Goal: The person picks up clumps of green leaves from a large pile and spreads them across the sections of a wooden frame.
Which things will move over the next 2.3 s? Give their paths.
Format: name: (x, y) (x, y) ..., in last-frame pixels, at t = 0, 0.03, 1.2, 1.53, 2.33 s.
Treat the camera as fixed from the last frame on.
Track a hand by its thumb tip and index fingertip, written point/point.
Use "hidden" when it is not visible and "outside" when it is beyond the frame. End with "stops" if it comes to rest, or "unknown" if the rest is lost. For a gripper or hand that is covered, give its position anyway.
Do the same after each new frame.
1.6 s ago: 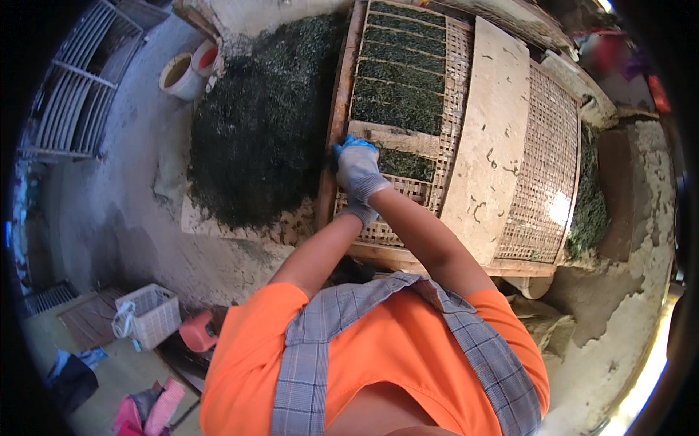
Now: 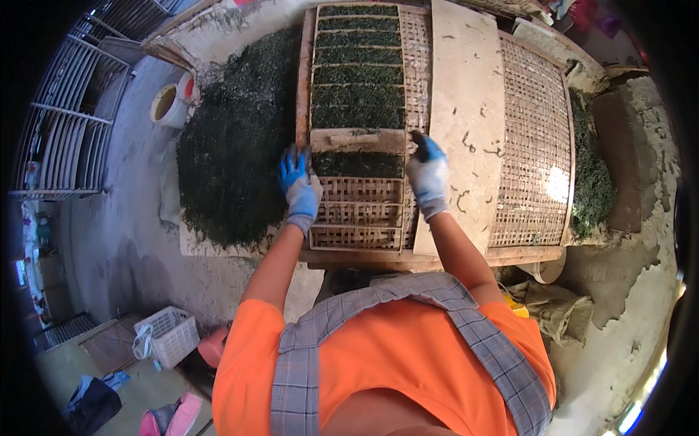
clump of green leaves: hidden hidden hidden (233, 141) (181, 102)
left hand: (318, 170)/(316, 145) (314, 171)/(312, 146) (291, 227)/(288, 214) (232, 278)/(233, 281) (191, 140)/(213, 130)
right hand: (404, 158)/(404, 139) (399, 163)/(400, 142) (256, 172)/(242, 134) (240, 151)/(239, 137) (166, 73)/(171, 63)

